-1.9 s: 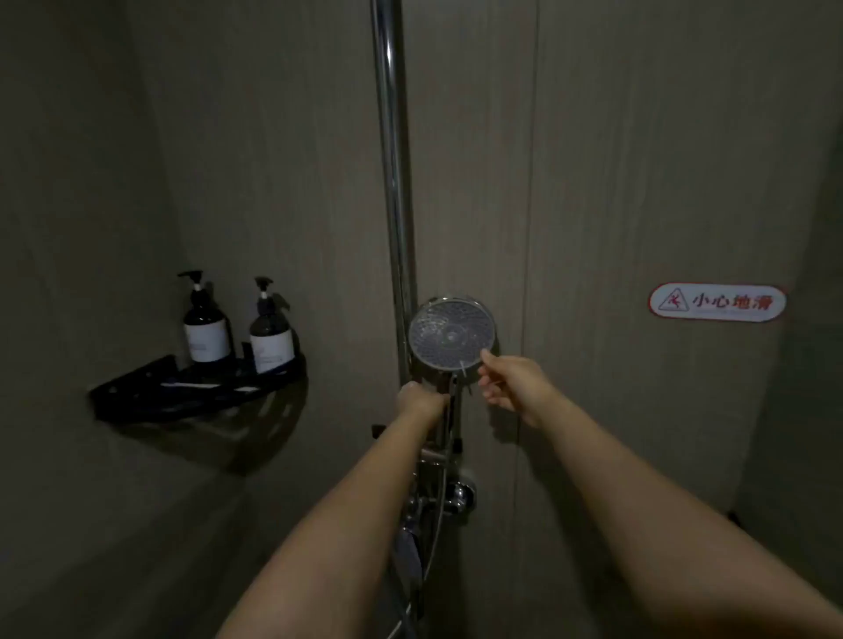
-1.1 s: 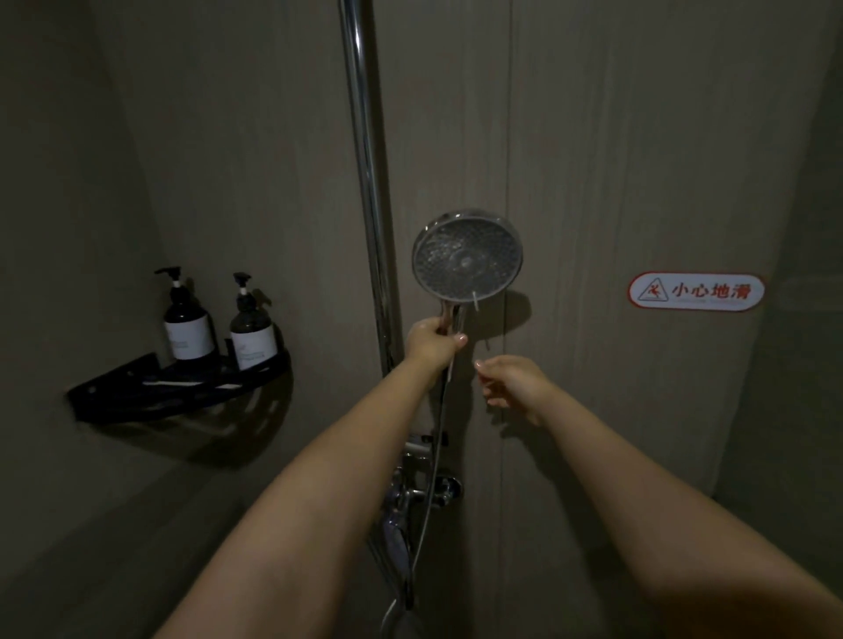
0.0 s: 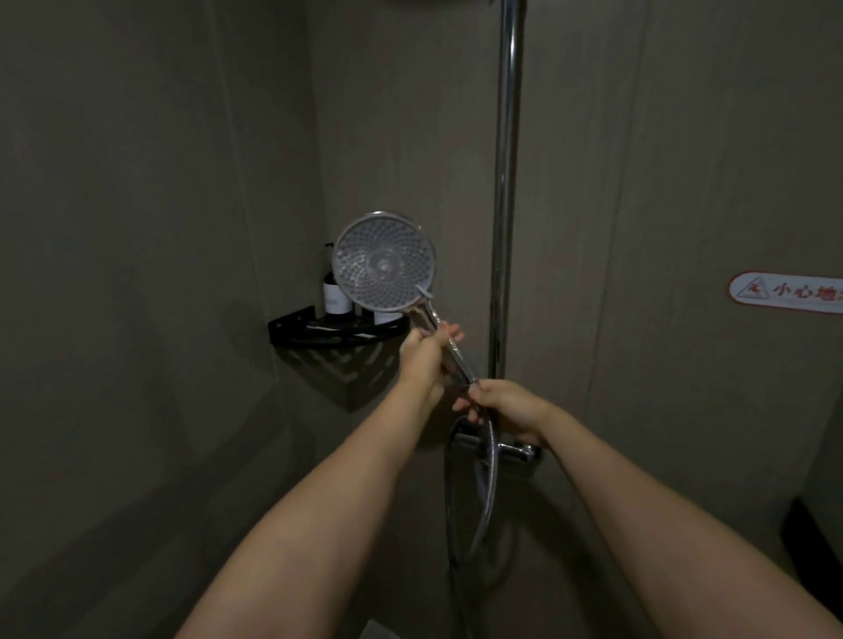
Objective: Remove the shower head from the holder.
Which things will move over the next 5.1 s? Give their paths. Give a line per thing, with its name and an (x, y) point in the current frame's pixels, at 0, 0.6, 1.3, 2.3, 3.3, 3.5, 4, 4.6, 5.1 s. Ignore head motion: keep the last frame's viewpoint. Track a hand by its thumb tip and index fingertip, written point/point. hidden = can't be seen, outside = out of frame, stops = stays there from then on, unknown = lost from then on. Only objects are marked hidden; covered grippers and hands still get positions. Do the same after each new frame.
round chrome shower head: (393, 277) (357, 291) (359, 299) (350, 305) (334, 327) (337, 325) (351, 320) stops
flexible metal shower hose: (485, 516) (483, 538) (472, 513) (478, 543) (491, 552) (488, 546) (486, 540) stops
left hand: (448, 328)/(445, 330) (424, 330)/(427, 320) (420, 331)/(420, 340) (416, 333)/(417, 341) (406, 338)/(408, 350) (408, 340)/(409, 349) (417, 341)/(418, 350) stops
right hand: (467, 392)/(457, 400) (425, 409)/(437, 416) (440, 401)/(430, 411) (449, 409)/(441, 423) (453, 396)/(450, 409) (448, 413)/(448, 414) (454, 407)/(447, 422) (457, 402)/(452, 411) (453, 415)/(446, 422)

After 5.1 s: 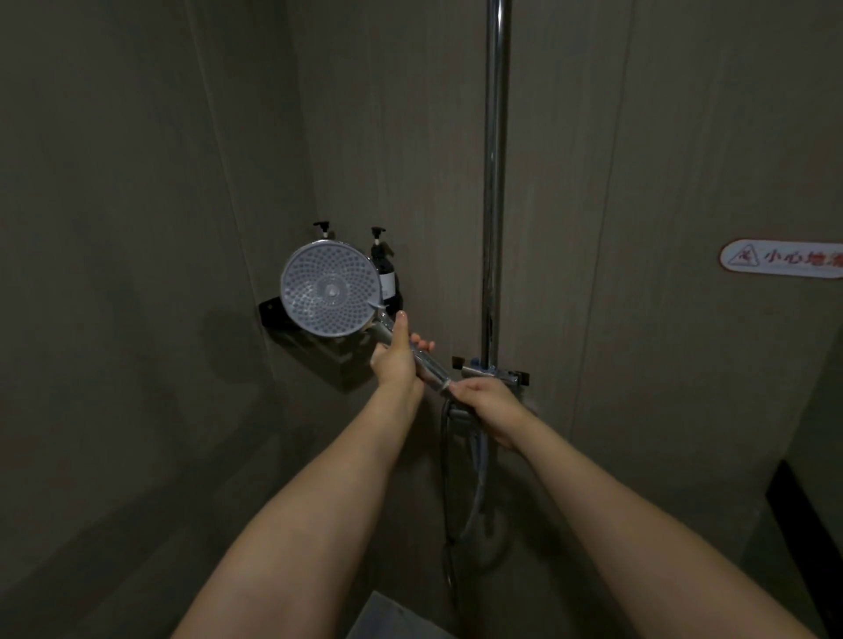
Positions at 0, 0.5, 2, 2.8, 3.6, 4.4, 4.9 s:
round chrome shower head: (341, 298) (342, 302) (352, 299) (355, 295) (343, 289) (352, 272) (366, 283)
flexible metal shower hose: (476, 507) (478, 510) (483, 518) (477, 517) (476, 519) (478, 518) (459, 514)
left hand: (408, 318)/(410, 326) (408, 322)/(411, 330) (418, 320)/(420, 328) (417, 319)/(418, 330) (412, 318)/(407, 326) (405, 321)/(392, 326) (427, 332)/(410, 333)
right hand: (446, 389)/(439, 396) (445, 383)/(441, 391) (444, 402)/(446, 401) (449, 387)/(444, 407) (475, 386)/(464, 395) (476, 389)/(470, 404) (467, 398)/(458, 398)

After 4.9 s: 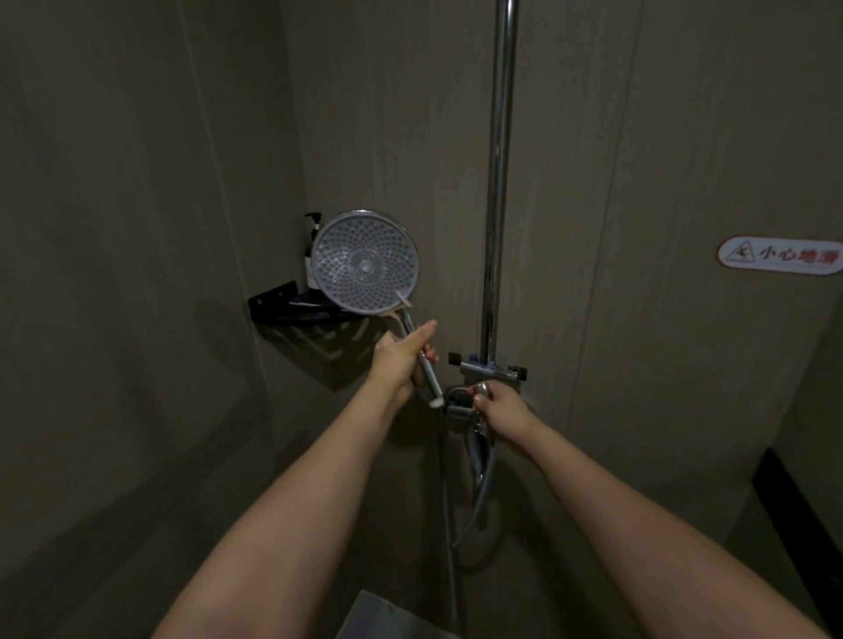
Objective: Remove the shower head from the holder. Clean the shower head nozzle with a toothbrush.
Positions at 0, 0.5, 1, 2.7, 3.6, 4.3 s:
round chrome shower head: (373, 277) (422, 290) (432, 291) (354, 295) (205, 308) (256, 302)
flexible metal shower hose: (476, 514) (480, 495) (501, 519) (439, 450) stops
white toothbrush: hidden (311, 304) (311, 304) hidden (313, 303) (301, 257)
left hand: (436, 328)/(418, 329) (465, 339)/(456, 344) (470, 332)/(464, 338) (398, 332)/(392, 338) (262, 349)/(251, 356) (292, 336)/(289, 354)
right hand: (474, 395)/(465, 395) (515, 383)/(519, 370) (516, 365)/(518, 364) (418, 316)/(412, 315) (335, 305)/(343, 303) (315, 273)/(312, 275)

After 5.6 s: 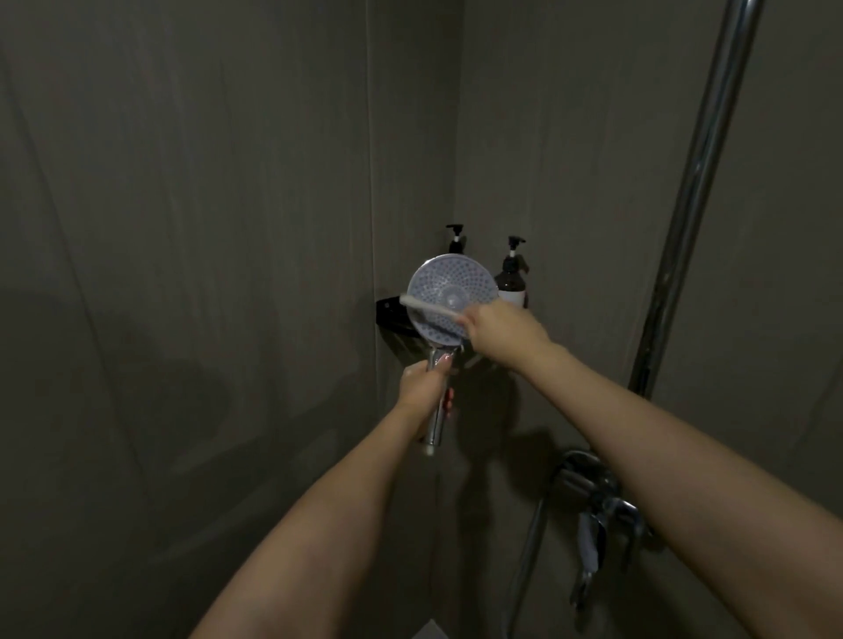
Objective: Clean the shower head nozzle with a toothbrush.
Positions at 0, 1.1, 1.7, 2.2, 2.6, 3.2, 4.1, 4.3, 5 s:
round chrome shower head: (448, 316) (441, 317) (443, 320) (437, 321) (440, 316) (433, 321) stops
white toothbrush: (441, 311) (474, 286) (511, 281) (461, 297) (450, 337) (480, 318) (490, 337) (528, 314) (477, 325)
left hand: (451, 352)/(450, 376) (443, 355)/(442, 380) (441, 358)/(443, 383) (438, 361)/(441, 383) (441, 356)/(447, 379) (434, 360)/(437, 385) stops
right hand: (470, 308)/(472, 319) (488, 299)/(487, 305) (523, 302)/(515, 309) (477, 313)/(475, 324) (477, 337)/(473, 345) (496, 328)/(498, 343) (506, 338)/(515, 359) (534, 325)/(536, 345) (493, 332)/(498, 361)

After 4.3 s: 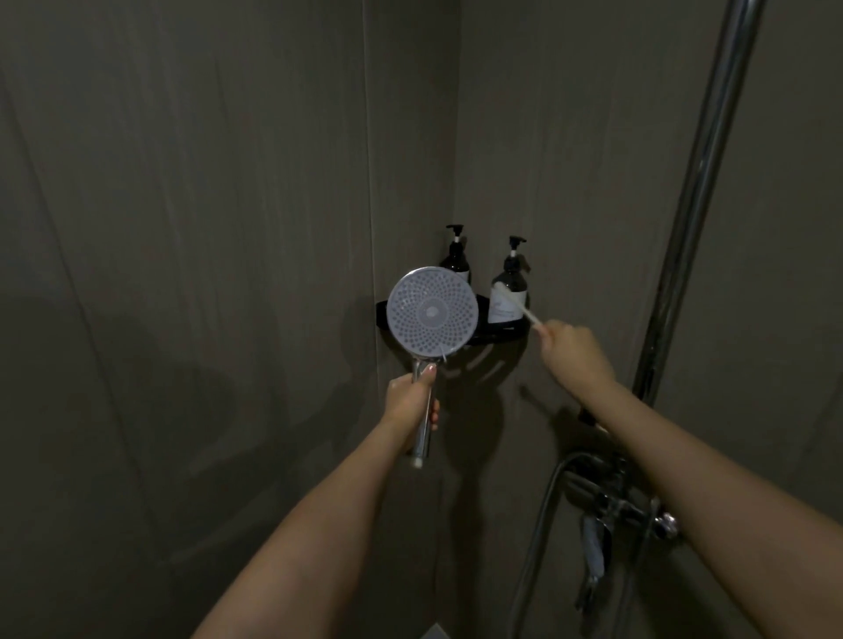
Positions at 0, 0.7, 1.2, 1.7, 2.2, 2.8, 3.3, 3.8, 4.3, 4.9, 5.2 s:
round chrome shower head: (431, 325) (435, 324) (439, 321) (436, 324) (442, 315) (453, 314) (442, 319) (451, 322) (452, 319) (459, 297) (453, 277)
white toothbrush: (529, 315) (478, 327) (504, 278) (459, 335) (490, 260) (447, 327) (447, 312) (464, 283) (475, 285) (476, 330) (477, 361)
left hand: (433, 366)/(435, 387) (435, 366)/(438, 387) (442, 361)/(442, 384) (440, 364)/(443, 386) (444, 356)/(443, 378) (448, 358)/(447, 381) (442, 361)/(442, 384) (445, 363)/(441, 389) (448, 361)/(448, 387) (419, 326)/(467, 360) (417, 313)/(471, 344)
right hand: (536, 326)/(538, 346) (495, 334)/(499, 363) (508, 297)/(507, 318) (477, 338)/(480, 363) (498, 278)/(494, 294) (469, 322)/(469, 348) (460, 319)/(467, 344) (471, 299)/(470, 313) (483, 310)/(479, 333) (482, 326)/(505, 356) (482, 352)/(510, 379)

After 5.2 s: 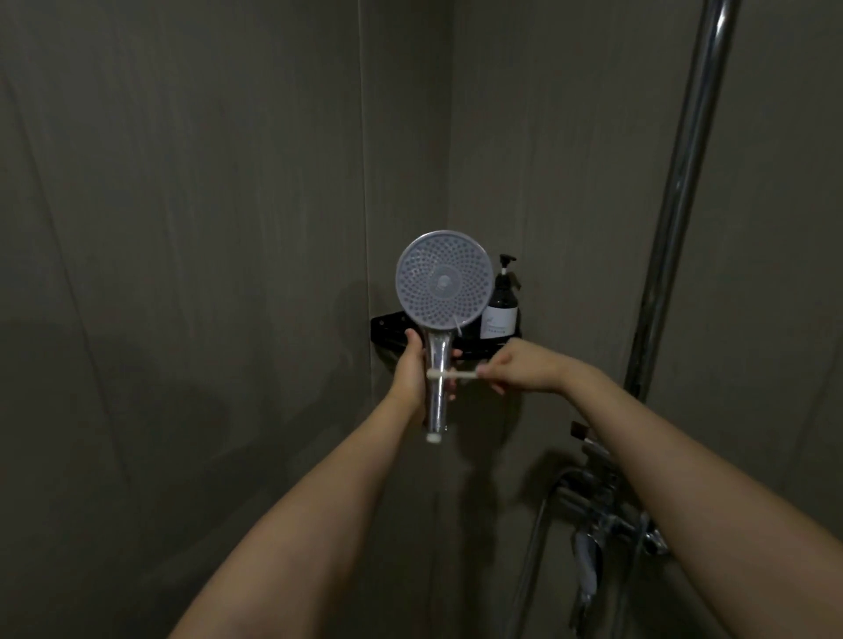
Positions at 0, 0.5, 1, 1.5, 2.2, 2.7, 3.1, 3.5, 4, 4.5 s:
round chrome shower head: (443, 294) (430, 292) (420, 292) (413, 293) (418, 316) (450, 323) (457, 336) (454, 354) (474, 403) (480, 449)
white toothbrush: (465, 375) (463, 372) (464, 422) (478, 410) (470, 354) (471, 310) (480, 290) (497, 316) (502, 465) (522, 513)
left hand: (408, 329)/(460, 359) (402, 326)/(455, 354) (407, 327)/(450, 352) (401, 328)/(438, 354) (403, 347)/(440, 377) (431, 355)/(462, 389) (437, 366)/(464, 399) (446, 384)/(468, 413) (505, 461)/(505, 455) (524, 506)/(520, 500)
right hand: (471, 367)/(497, 394) (469, 365)/(495, 387) (471, 407)/(500, 423) (483, 400)/(513, 415) (480, 353)/(499, 379) (482, 316)/(484, 329) (488, 300)/(484, 318) (511, 343)/(496, 347) (501, 451)/(497, 443) (609, 488)/(604, 502)

